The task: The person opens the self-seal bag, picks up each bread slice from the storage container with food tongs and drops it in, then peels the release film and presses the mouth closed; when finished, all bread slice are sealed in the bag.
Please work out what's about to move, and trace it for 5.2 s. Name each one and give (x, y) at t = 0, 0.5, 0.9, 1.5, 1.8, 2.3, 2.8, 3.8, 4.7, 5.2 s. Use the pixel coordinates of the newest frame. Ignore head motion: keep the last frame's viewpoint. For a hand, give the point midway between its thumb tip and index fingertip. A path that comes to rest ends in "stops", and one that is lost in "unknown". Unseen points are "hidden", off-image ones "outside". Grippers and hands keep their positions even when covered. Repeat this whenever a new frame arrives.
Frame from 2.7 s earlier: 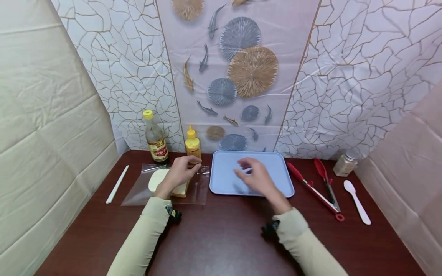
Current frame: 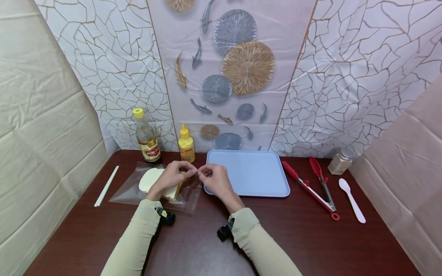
thin clear release film strip: hidden hidden hidden hidden hidden hidden hidden (214, 188) (239, 210) (243, 211)
right hand: (203, 171) (202, 174) (205, 177) (205, 178) (204, 172) (203, 173) (204, 175) (235, 183) (270, 208) (273, 208)

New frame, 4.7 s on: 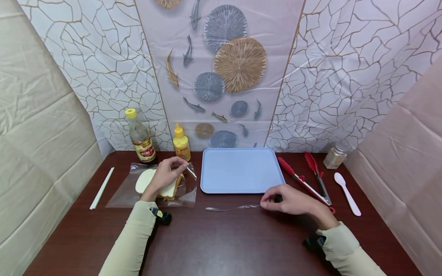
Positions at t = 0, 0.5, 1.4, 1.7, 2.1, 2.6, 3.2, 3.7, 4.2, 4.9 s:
clear self-seal bag with bread slices: (155, 186) (155, 187) (154, 184) (156, 183) (161, 179) (168, 174) (206, 168) (225, 174) (227, 166) (236, 170)
left hand: (193, 164) (194, 165) (188, 153) (184, 148) (180, 141) (174, 135) (181, 129) (195, 134) (198, 126) (206, 134)
right hand: (266, 204) (268, 205) (262, 197) (242, 190) (192, 196) (195, 174) (244, 146) (261, 138) (267, 133) (278, 128)

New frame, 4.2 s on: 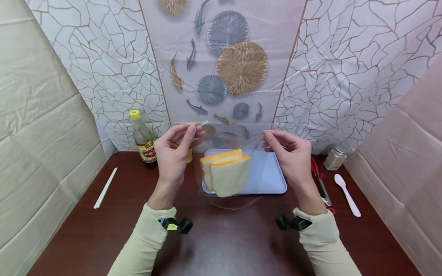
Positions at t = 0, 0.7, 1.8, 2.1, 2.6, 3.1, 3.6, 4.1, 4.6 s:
clear self-seal bag with bread slices: (229, 166) (238, 171) (239, 172) (242, 175) (239, 173) (244, 182) (241, 182) (233, 168) (175, 184)
left hand: (202, 127) (209, 135) (205, 137) (208, 140) (206, 142) (208, 152) (203, 150) (203, 146) (150, 143)
right hand: (268, 134) (279, 130) (280, 135) (282, 133) (288, 141) (294, 143) (287, 146) (274, 145) (217, 147)

